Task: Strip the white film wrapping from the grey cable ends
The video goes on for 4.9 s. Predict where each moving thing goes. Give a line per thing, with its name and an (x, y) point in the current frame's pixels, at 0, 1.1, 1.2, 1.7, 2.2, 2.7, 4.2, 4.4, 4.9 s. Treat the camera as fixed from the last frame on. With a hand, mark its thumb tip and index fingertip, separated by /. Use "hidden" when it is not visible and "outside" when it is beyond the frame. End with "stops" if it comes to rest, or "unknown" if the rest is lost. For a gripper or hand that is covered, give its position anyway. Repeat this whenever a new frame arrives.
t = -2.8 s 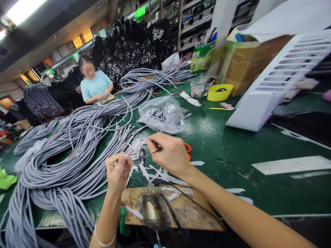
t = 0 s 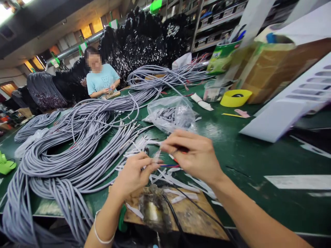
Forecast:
grey cable: (151, 164) (122, 159) (122, 165) (134, 166) (127, 153) (142, 146) (138, 150) (138, 150) (135, 148)
red-handled scissors: (174, 159) (174, 159) (174, 159) (174, 159) (174, 159) (174, 159) (175, 151) (176, 152) (167, 152)
small black snips: (146, 152) (147, 147) (147, 147) (144, 153) (161, 139) hidden (159, 159) stops
left hand: (152, 159)/(160, 159) (130, 154)/(128, 157) (130, 157)/(129, 163) (140, 164)/(141, 172) (132, 150)/(134, 150) (143, 146)/(143, 152) (145, 149)/(140, 144) (144, 149)/(141, 151) (138, 146)/(140, 151)
right hand: (161, 144)/(162, 154) (149, 154)/(146, 158) (152, 147)/(145, 149) (141, 152)/(141, 159) (153, 140)/(157, 140) (144, 144)/(148, 152) (184, 154)/(178, 151) (181, 156)/(181, 155) (152, 147)/(164, 149)

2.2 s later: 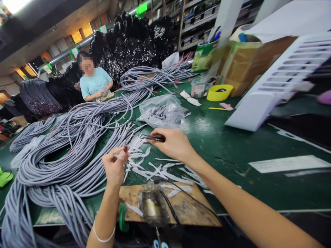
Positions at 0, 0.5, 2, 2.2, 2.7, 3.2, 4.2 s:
grey cable: (122, 154) (137, 146) (134, 150) (133, 150) (130, 149) (134, 149) (137, 155)
red-handled scissors: (175, 149) (175, 149) (169, 149) (170, 150) (158, 151) (153, 152) (160, 161)
small black snips: (155, 138) hidden (150, 161) stops
left hand: (127, 150)/(129, 150) (137, 146)/(138, 152) (140, 149)/(135, 144) (139, 149)/(136, 151) (133, 147)/(136, 151) (135, 149)/(139, 155) (143, 155)/(143, 164)
right hand: (147, 139)/(151, 140) (138, 144)/(143, 151) (178, 150)/(173, 148) (175, 152)/(175, 151) (146, 146)/(158, 147) (144, 153)/(150, 149) (153, 159)/(161, 163)

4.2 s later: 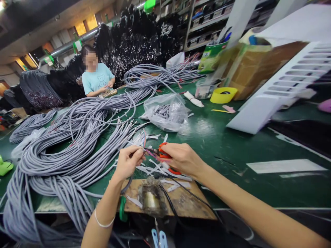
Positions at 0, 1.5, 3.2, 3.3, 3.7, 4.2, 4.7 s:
red-handled scissors: (162, 156) (167, 142) stops
left hand: (147, 149)/(145, 159) outside (138, 149)/(141, 149) (137, 149)/(141, 149) (141, 152)/(146, 152) (134, 148)/(137, 143) (137, 150)/(140, 143)
right hand: (155, 154)/(162, 159) (149, 152)/(146, 152) (160, 122)/(152, 130) (158, 124)/(151, 131) (141, 140)/(145, 148) (141, 147)/(148, 160) (141, 145)/(144, 158)

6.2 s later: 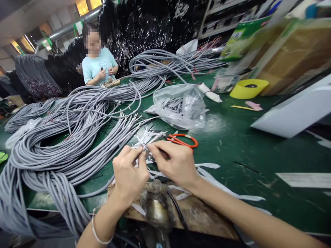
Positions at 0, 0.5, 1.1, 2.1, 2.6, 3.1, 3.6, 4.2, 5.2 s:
grey cable: (145, 148) (141, 148) (134, 144) (143, 146) (138, 147) (142, 145) (140, 145) stops
left hand: (142, 151)/(147, 149) (138, 153)/(144, 152) (133, 144)/(140, 147) (140, 149)/(144, 146) (136, 147)/(143, 150) (141, 148)/(146, 151) (137, 145)/(142, 144) stops

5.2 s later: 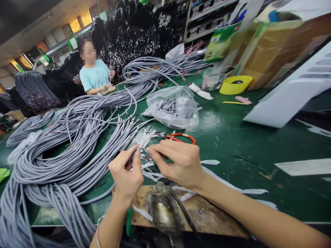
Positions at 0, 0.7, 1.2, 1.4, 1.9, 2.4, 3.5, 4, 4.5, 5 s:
grey cable: (139, 148) (145, 150) (142, 153) (142, 155) (139, 149) (139, 148) (141, 147) (138, 148) (144, 150) (131, 147)
right hand: (149, 148)/(150, 155) (150, 147)/(150, 157) (146, 154)/(145, 160) (148, 153)/(146, 159) (149, 155)/(148, 164) (146, 148)/(146, 153) (145, 148)/(150, 161) (145, 149)/(151, 163) (149, 152)/(147, 159) (147, 199)/(143, 200)

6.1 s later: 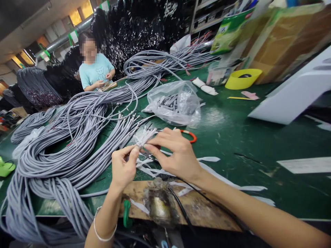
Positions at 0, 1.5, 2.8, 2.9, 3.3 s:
grey cable: (139, 147) (98, 136) (131, 144) (131, 145) (133, 147)
left hand: (140, 147)/(144, 157) (104, 135)/(108, 147) (134, 146)/(135, 145) (134, 147)/(134, 145) (136, 149)/(135, 147)
right hand: (145, 144)/(147, 149) (138, 154)/(140, 161) (145, 141)/(146, 142) (143, 144)/(143, 149) (143, 146)/(144, 158)

